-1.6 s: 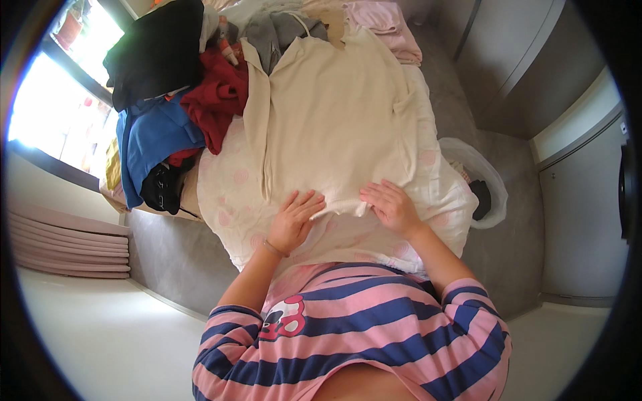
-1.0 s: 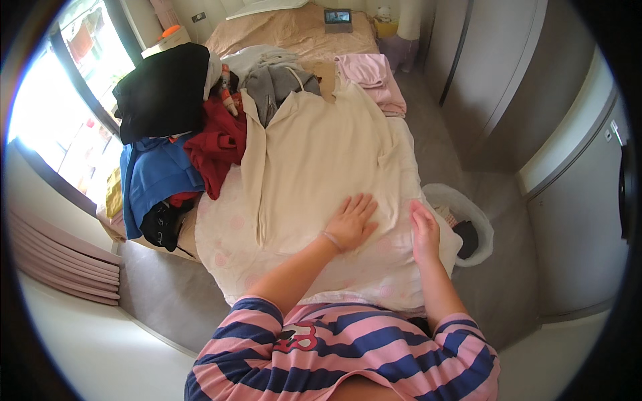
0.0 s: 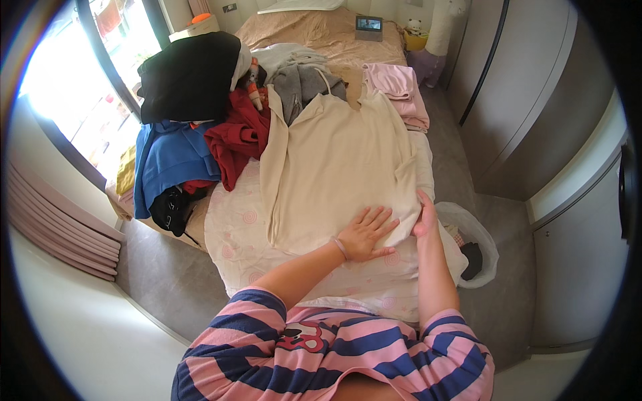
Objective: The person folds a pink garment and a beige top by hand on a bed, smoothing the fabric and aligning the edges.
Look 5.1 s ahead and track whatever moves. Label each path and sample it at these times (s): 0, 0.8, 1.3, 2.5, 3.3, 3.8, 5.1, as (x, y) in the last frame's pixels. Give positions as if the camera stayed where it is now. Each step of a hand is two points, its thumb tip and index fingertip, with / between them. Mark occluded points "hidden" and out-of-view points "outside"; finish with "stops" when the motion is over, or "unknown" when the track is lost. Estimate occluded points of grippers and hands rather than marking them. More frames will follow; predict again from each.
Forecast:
left hand: (391, 251)/(396, 219) (390, 255)/(396, 221) (391, 254)/(393, 220) (388, 261)/(400, 230) (388, 264)/(407, 243) (391, 255)/(401, 238) (269, 177)/(271, 171)
right hand: (417, 189)/(403, 188) (423, 198)/(411, 197) (416, 161)/(403, 160) (443, 186)/(433, 189) (458, 170)/(458, 164) (390, 219)/(384, 204) (411, 216)/(413, 207)

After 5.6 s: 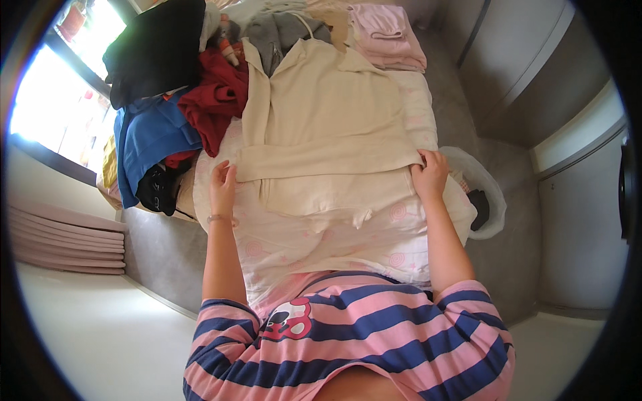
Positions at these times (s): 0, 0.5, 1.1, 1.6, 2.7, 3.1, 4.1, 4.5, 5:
left hand: (232, 165)/(232, 162) (240, 159)/(239, 163) (210, 95)/(203, 90) (379, 182)/(390, 156) (397, 184)/(406, 171) (386, 179)/(394, 176) (393, 168)/(399, 162) (393, 171)/(394, 168) (356, 159)/(360, 137)
right hand: (416, 162)/(419, 153) (413, 161)/(419, 153) (398, 182)/(401, 175) (414, 186)/(417, 181) (388, 123)/(387, 123) (391, 118)/(400, 120) (372, 205)/(373, 199) (352, 176)/(354, 166) (357, 187)/(368, 163)

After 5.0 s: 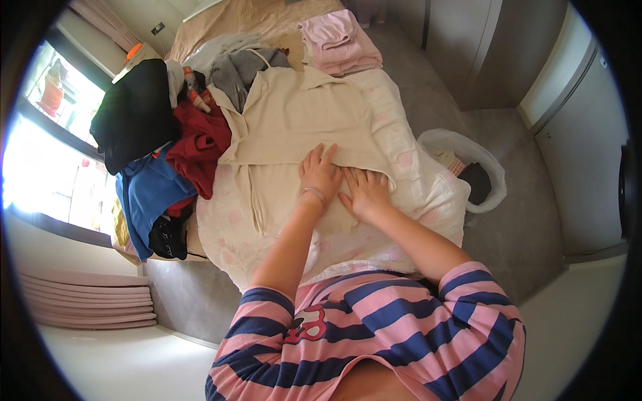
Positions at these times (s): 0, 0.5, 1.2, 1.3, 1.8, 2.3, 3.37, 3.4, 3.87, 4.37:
left hand: (337, 169)/(335, 147) (313, 161)/(317, 148) (315, 163)/(318, 151) (315, 166)/(318, 151) (230, 159)/(225, 153) (203, 121)/(199, 124) (319, 155)/(315, 133) (320, 157)/(316, 135) (310, 150)/(301, 135) (190, 130)/(201, 119)
right hand: (344, 195)/(349, 169) (349, 220)/(352, 190) (349, 150)/(347, 135) (351, 149)/(348, 134) (349, 152)/(347, 136) (349, 153)/(347, 135) (333, 159)/(337, 137) stops

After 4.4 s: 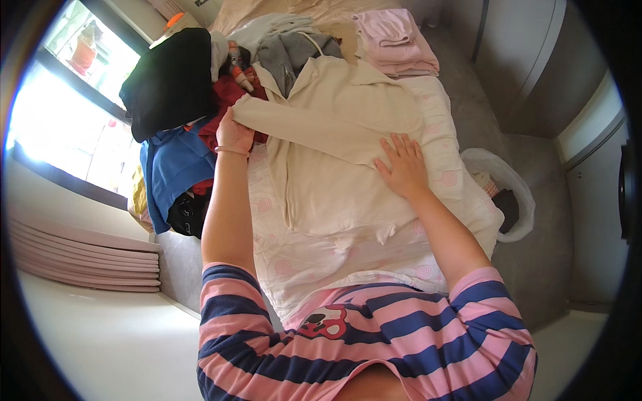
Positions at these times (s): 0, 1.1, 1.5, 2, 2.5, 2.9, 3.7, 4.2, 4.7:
left hand: (232, 106)/(245, 96) (335, 162)/(328, 173) (334, 153)/(338, 156) (314, 122)/(323, 117) (261, 124)/(273, 119) (271, 88)/(281, 83) (332, 135)/(320, 120) (329, 138)/(325, 121) (329, 139)/(326, 122)

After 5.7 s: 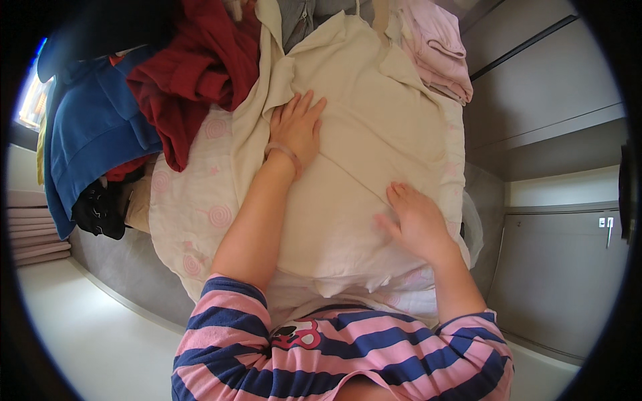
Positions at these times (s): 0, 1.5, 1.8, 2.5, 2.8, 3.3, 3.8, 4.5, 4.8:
left hand: (315, 121)/(323, 100) (319, 119)/(327, 101) (318, 121)/(326, 102) (270, 89)/(268, 81) (296, 100)/(294, 96) (349, 223)/(352, 187) (339, 238)/(337, 204) (330, 252)/(332, 222) (328, 250)/(331, 219)
right hand: (379, 216)/(391, 180) (389, 239)/(399, 200) (375, 192)/(376, 158) (377, 184)/(376, 155) (375, 182)/(375, 151) (370, 178)/(373, 146) (386, 227)/(396, 198) (390, 240)/(400, 216) (386, 240)/(398, 214)

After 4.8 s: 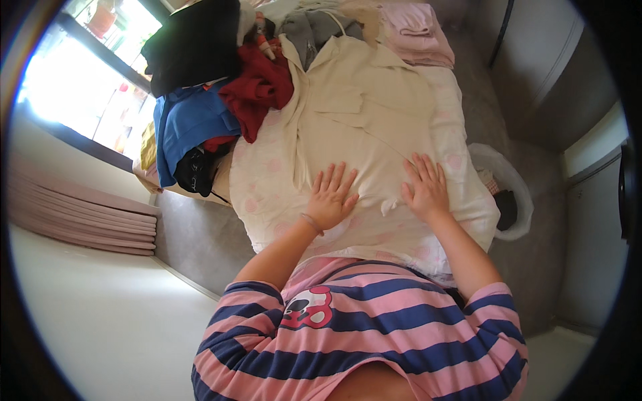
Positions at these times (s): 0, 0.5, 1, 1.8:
left hand: (355, 197)/(353, 170) (318, 217)/(349, 186) (315, 227)/(347, 200) (311, 256)/(301, 252)
right hand: (404, 185)/(407, 161) (421, 215)/(404, 187) (427, 224)/(408, 207) (467, 244)/(464, 247)

